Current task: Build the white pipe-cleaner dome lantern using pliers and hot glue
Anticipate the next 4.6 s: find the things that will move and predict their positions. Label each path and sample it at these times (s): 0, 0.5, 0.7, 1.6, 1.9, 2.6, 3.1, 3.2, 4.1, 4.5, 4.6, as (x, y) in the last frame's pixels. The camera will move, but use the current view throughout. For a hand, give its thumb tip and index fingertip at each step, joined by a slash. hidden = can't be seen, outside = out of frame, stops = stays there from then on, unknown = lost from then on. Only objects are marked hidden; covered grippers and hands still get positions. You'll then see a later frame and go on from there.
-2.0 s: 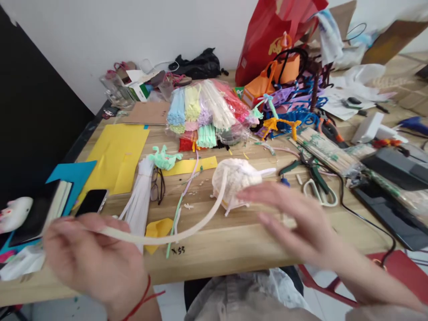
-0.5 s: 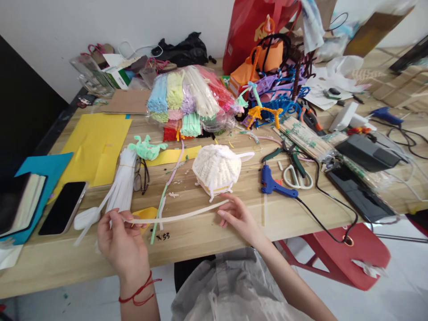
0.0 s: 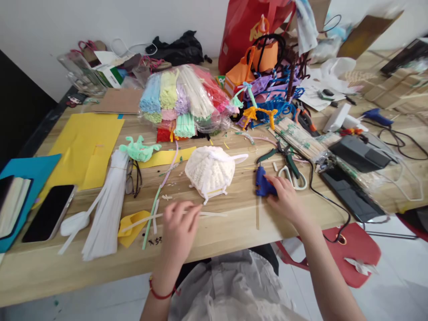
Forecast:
cream pipe cleaner: (171, 214) (177, 215) (177, 220) (169, 224) (169, 224) (179, 217) (185, 205) stops
blue hot glue gun: (263, 184) (270, 210) (264, 209) (258, 206) (258, 206) (259, 212) stops
left hand: (192, 212)/(198, 206) (209, 209)/(213, 209) (206, 212)/(211, 210) (200, 214)/(204, 212) (200, 214)/(202, 213) (205, 209)/(206, 209) (209, 200)/(208, 199) (209, 199)/(208, 198) stops
right hand: (273, 195)/(265, 177) (276, 214)/(275, 204) (269, 215)/(270, 207) (262, 213)/(267, 208) (260, 215)/(268, 209) (258, 221)/(270, 214) (260, 220)/(270, 212) stops

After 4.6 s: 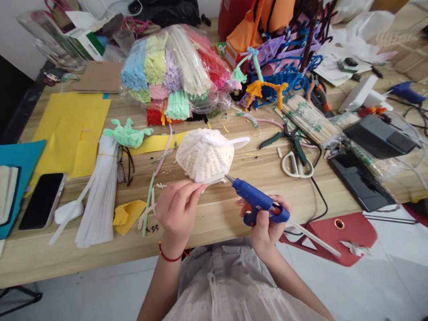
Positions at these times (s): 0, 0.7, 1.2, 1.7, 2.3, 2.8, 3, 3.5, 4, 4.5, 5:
cream pipe cleaner: (177, 195) (176, 195) (177, 191) (172, 193) (170, 192) (171, 192) (170, 193) (170, 192) (170, 187) (170, 190) (174, 191)
blue hot glue gun: (260, 202) (260, 176) (255, 181) stops
left hand: (202, 187)/(201, 186) (203, 186)/(201, 187) (203, 186)/(201, 185) (203, 182)/(200, 184) (202, 180)/(199, 184) (202, 180)/(199, 184) (202, 180)/(198, 184) (202, 180)/(197, 184) (197, 180)/(188, 180) (199, 180)/(190, 184) (203, 181)/(193, 186)
right hand: (261, 211)/(271, 202) (268, 186)/(260, 170) (221, 182)/(233, 130) (219, 183)/(206, 134) (217, 179)/(207, 135) (217, 176)/(213, 140) (222, 184)/(213, 141) (218, 177)/(212, 143) (216, 181)/(211, 141) stops

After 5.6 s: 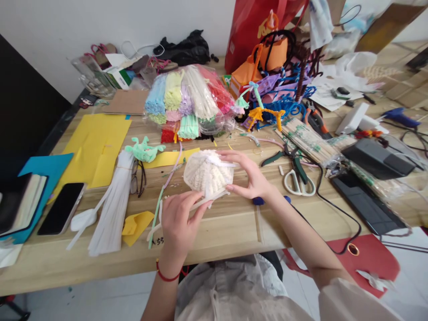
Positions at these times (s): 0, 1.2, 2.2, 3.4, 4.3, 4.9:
cream pipe cleaner: (187, 209) (187, 189) (191, 193) (195, 196) (200, 210) (192, 200)
white pipe-cleaner dome lantern: (209, 175) (208, 177) (213, 179) stops
left hand: (209, 201)/(204, 196) (208, 197)/(191, 181) (219, 203)/(198, 188) (212, 201)/(202, 192) (196, 216)/(205, 214) (192, 204)/(196, 204)
right hand: (225, 190)/(220, 160) (224, 194)/(220, 162) (224, 210)/(221, 166) (227, 214)/(222, 168) (286, 192)/(284, 192) (273, 203)/(271, 197)

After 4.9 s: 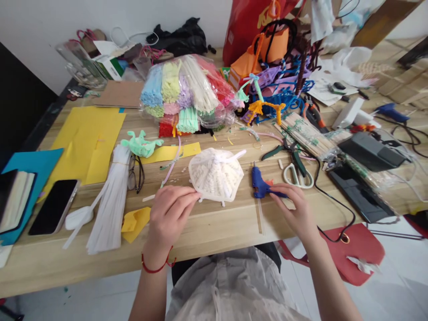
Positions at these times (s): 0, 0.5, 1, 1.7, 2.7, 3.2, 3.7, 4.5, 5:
cream pipe cleaner: (195, 194) (200, 195) (213, 199) (214, 205) (217, 203) (217, 202) (219, 201) (169, 188) (164, 195)
white pipe-cleaner dome lantern: (216, 175) (219, 174) (226, 175) stops
green-handled pliers: (288, 152) (288, 152) (293, 153) (299, 154) (253, 236) (255, 224) (250, 219) (241, 253) (296, 182)
left hand: (195, 198)/(200, 197) (202, 197)/(206, 196) (214, 207)/(224, 199) (213, 210)/(223, 206) (215, 207)/(222, 204) (214, 205)/(221, 204) (215, 204)/(222, 203) (177, 185)/(175, 177) (239, 206)/(238, 202)
right hand: (274, 196)/(272, 190) (274, 153)/(298, 154) unknown

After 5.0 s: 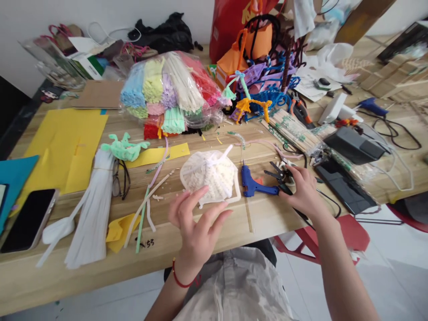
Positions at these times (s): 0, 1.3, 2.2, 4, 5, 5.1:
blue hot glue gun: (254, 185) (254, 185) (254, 185) (267, 217) stops
left hand: (226, 208)/(224, 205) (216, 197)/(214, 197) (221, 203)/(215, 202) (218, 194)/(219, 194) stops
right hand: (279, 187)/(284, 166) (231, 202)/(232, 201) (242, 188)/(235, 187) (258, 217)/(248, 223) (252, 220)/(250, 225) (252, 220)/(251, 224)

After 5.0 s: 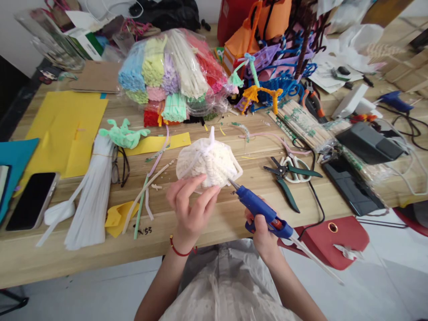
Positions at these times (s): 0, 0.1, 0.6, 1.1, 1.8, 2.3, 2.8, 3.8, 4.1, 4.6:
blue hot glue gun: (263, 213) (263, 213) (261, 218) (276, 232) (279, 190) stops
left hand: (216, 188)/(217, 189) (216, 188)/(217, 189) (215, 189)/(217, 189) (212, 187)/(213, 187) (204, 187)/(205, 188) (210, 185)/(208, 187) (210, 183)/(208, 183) (214, 179)/(213, 177) (214, 176)/(206, 173) (215, 181)/(171, 151)
right hand: (251, 215)/(248, 220) (250, 215)/(249, 219) (244, 219)/(245, 215) (258, 222)/(260, 216) (237, 178)/(241, 170) (230, 176)/(235, 173) (227, 181)/(232, 172) (223, 181)/(230, 173) (226, 176)/(230, 173) (219, 178)/(224, 143)

